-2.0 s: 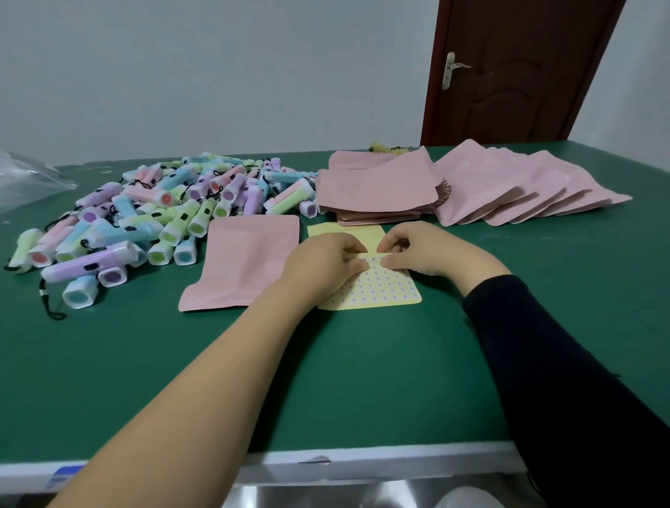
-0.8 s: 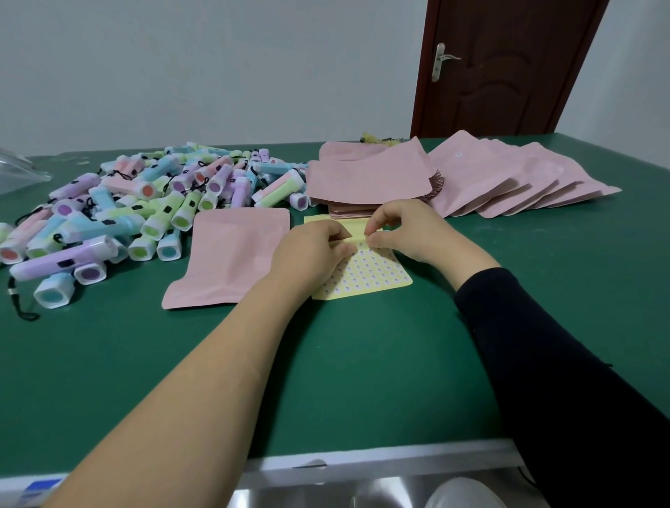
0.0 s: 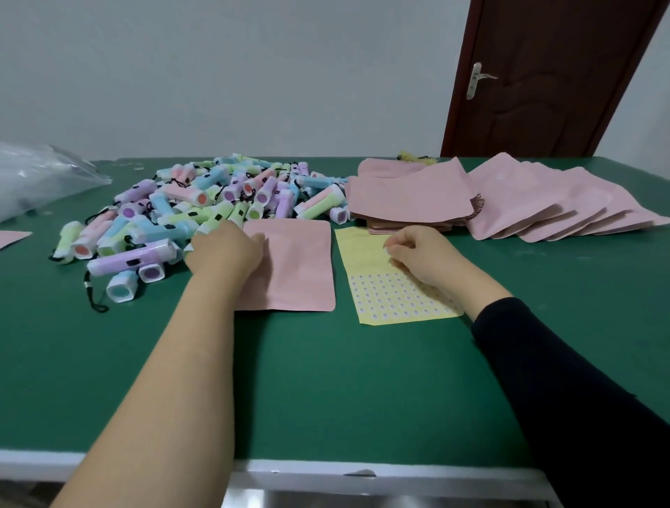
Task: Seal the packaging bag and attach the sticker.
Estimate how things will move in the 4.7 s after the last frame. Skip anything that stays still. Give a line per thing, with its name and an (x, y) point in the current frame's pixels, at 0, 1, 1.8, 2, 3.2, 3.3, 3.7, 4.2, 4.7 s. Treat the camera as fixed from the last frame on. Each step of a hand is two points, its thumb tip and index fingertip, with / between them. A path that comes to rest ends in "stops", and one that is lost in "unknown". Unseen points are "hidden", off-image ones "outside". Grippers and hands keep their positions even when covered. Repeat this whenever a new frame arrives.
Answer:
pink zip pouch: (287, 265) (293, 260) (295, 259) (297, 260) (290, 201) (291, 199) (302, 199) (328, 191) (329, 216)
small round white sticker: (387, 248) (323, 221) (316, 225) (318, 229) (273, 171) (274, 168) (284, 169) (304, 166) (301, 196)
left hand: (256, 233)/(233, 242) (268, 204)/(285, 204) (271, 203)/(292, 206) (272, 205)/(292, 208) (237, 194)/(239, 189) (243, 197)/(242, 191) (251, 195)/(259, 193) (268, 198)/(269, 200) (279, 196)/(277, 203)
right hand: (389, 248)/(382, 251) (329, 219)/(317, 221) (320, 223)/(310, 220) (321, 227)/(322, 200) (332, 221)/(328, 229) (338, 215)/(335, 222) (354, 208)/(351, 215) (389, 195)/(382, 196) (387, 202)/(381, 197)

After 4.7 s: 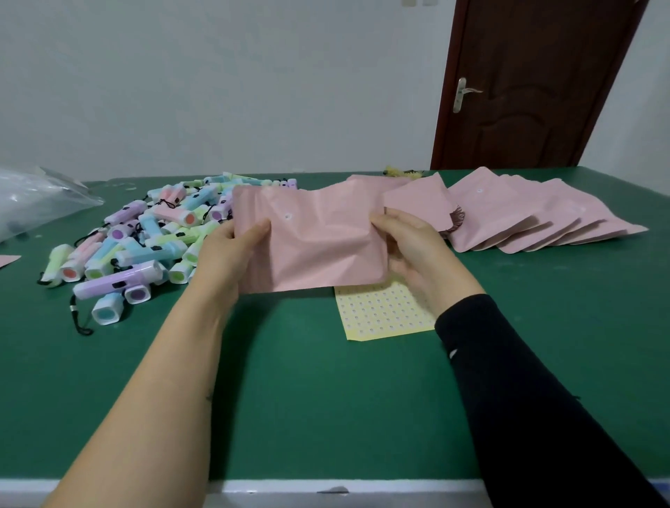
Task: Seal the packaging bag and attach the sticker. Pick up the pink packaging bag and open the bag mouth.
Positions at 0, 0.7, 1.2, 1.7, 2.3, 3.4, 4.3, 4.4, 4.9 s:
pink zip pouch: (312, 236) (488, 163) (507, 172) (497, 187) (491, 200) (480, 204) stops
pink zip pouch: (419, 199) (419, 199) (419, 199) (419, 199) (419, 199) (338, 165) (311, 193) stops
small round white sticker: (287, 216) (501, 143) (521, 153) hidden hidden hidden hidden hidden hidden
left hand: (265, 216)/(263, 223) (349, 257)/(345, 244) (371, 284)/(373, 273) (372, 285)/(374, 278) (375, 284)/(377, 276) (318, 200)/(322, 200) (311, 200)/(318, 200) stops
right hand: (369, 220)/(364, 215) (473, 187)/(472, 186) (494, 193)/(503, 192) (510, 193)/(513, 196) (490, 214)/(502, 223) (356, 192)/(345, 161) (318, 213)/(314, 197) (318, 212)/(314, 198) (324, 213)/(308, 202)

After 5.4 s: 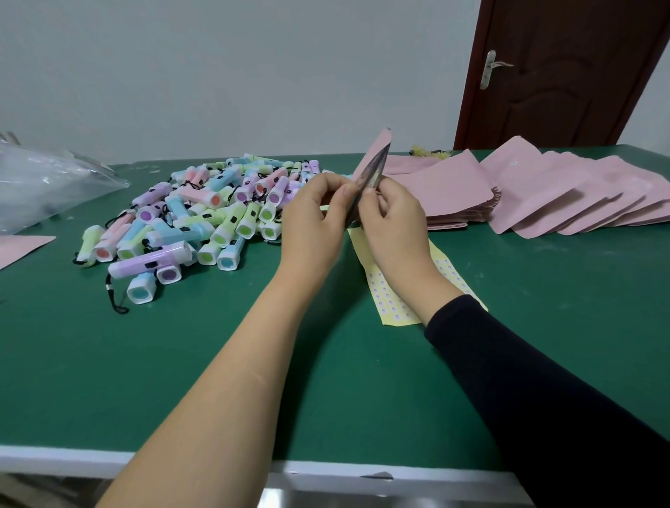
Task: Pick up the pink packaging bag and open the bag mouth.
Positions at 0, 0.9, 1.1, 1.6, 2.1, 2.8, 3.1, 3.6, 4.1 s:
pink zip pouch: (368, 173) (341, 174) (340, 177) (358, 171) (369, 188) (352, 186) (358, 181) (363, 182) (333, 205)
left hand: (347, 186)/(355, 193) (348, 195)/(358, 207) (338, 195)/(352, 200) (348, 192)/(348, 204) (347, 208)/(347, 214) (346, 225)/(347, 175) (343, 227)/(346, 160) (360, 233)/(351, 191) (273, 205)/(278, 203)
right hand: (369, 191)/(364, 210) (370, 198)/(352, 188) (378, 197)/(354, 185) (369, 210)/(346, 194) (371, 212)/(375, 159) (374, 231)/(364, 167) (383, 231)/(360, 168) (389, 224)/(379, 160) (361, 227)/(358, 221)

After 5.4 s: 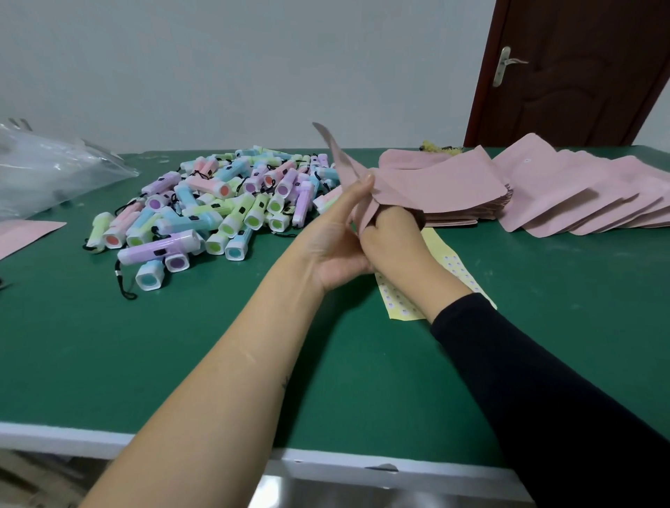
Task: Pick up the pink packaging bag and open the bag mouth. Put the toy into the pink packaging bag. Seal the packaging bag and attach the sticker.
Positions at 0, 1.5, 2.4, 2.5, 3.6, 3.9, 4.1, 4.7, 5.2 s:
pink zip pouch: (354, 183) (231, 155) (304, 166) (312, 167) (331, 144) (361, 134) (366, 137) (343, 222) (346, 233)
light blue toy flashlight: (240, 243) hidden (387, 135) (374, 122) (321, 175) hidden hidden hidden hidden
left hand: (378, 182)/(401, 190) (191, 140)/(257, 138) (262, 147)/(326, 155) (268, 146)/(339, 151) (275, 131)/(378, 136) (266, 122)/(380, 160) (299, 140)/(302, 152) (330, 194)/(327, 190) (339, 196)/(332, 192)
right hand: (369, 221)/(359, 208) (281, 254)/(277, 249) (416, 123)/(424, 113) (406, 116)/(411, 108) (371, 189)/(377, 167) (387, 176)/(379, 173) (389, 167)/(387, 180) (346, 190)/(346, 196) (344, 197)/(348, 201)

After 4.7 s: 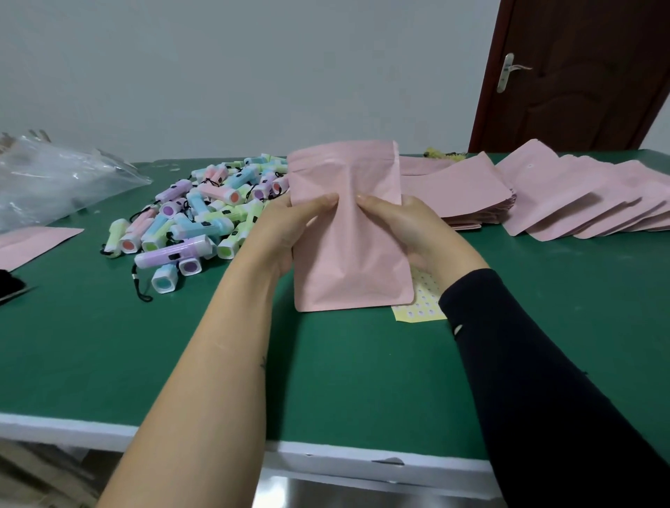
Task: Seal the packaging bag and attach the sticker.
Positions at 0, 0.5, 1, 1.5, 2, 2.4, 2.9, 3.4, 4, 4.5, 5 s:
pink zip pouch: (350, 227) (353, 237) (349, 240) (348, 241) (348, 234) (349, 234) (344, 243) (352, 245) (360, 258) (358, 261) (353, 267)
left hand: (338, 200)/(335, 196) (346, 202)/(339, 198) (341, 202)/(336, 202) (343, 208)/(332, 199) (338, 217)/(331, 207) (340, 218)/(333, 209) (322, 201)/(315, 196) (302, 197)/(301, 209) (318, 212)/(312, 219) (327, 208)/(314, 222) (326, 204)/(317, 219)
right hand: (353, 196)/(352, 202) (351, 203)/(355, 206) (344, 206)/(347, 212) (344, 217)/(354, 212) (337, 215)/(347, 222) (342, 218)/(351, 222) (333, 231)/(340, 242) (341, 237)/(351, 243) (348, 249)/(364, 258) (343, 254)/(351, 255) (338, 260)/(346, 257)

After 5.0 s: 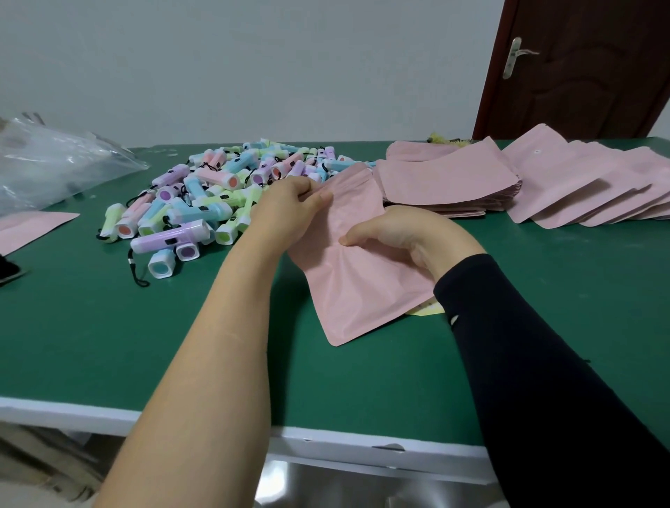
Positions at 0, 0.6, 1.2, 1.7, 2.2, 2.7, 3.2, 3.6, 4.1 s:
pink zip pouch: (354, 253) (350, 262) (348, 266) (358, 248) (374, 219) (368, 220) (348, 206) (352, 200) (324, 180)
left hand: (327, 188)/(317, 204) (341, 181)/(336, 196) (339, 181)/(342, 187) (329, 185)/(309, 205) (288, 158)/(302, 181) (319, 171)/(320, 184) (293, 177)/(302, 198) (292, 164)/(301, 184) (325, 132)/(341, 145)
right hand: (338, 245)/(346, 243) (335, 252)/(341, 252) (330, 251)/(339, 250) (373, 173)/(370, 175) (409, 172)/(405, 166) (408, 160)/(404, 163) (371, 165)/(378, 201) (391, 151)/(409, 191) (373, 128)/(318, 147)

